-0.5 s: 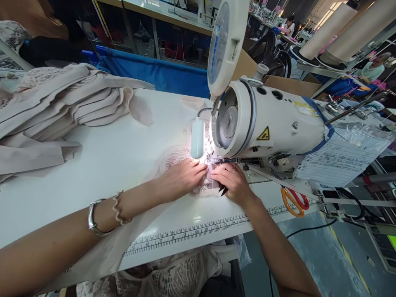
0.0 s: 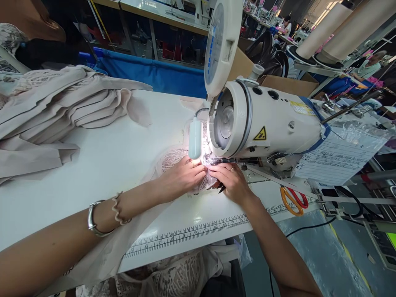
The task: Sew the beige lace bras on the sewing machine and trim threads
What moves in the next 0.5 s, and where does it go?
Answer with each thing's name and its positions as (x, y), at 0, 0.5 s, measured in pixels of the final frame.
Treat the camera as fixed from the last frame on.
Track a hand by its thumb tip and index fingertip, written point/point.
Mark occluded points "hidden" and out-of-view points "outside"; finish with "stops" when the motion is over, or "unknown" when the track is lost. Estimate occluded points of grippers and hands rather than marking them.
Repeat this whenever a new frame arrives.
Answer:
left hand: (200, 174)/(204, 178) (201, 176)/(203, 169)

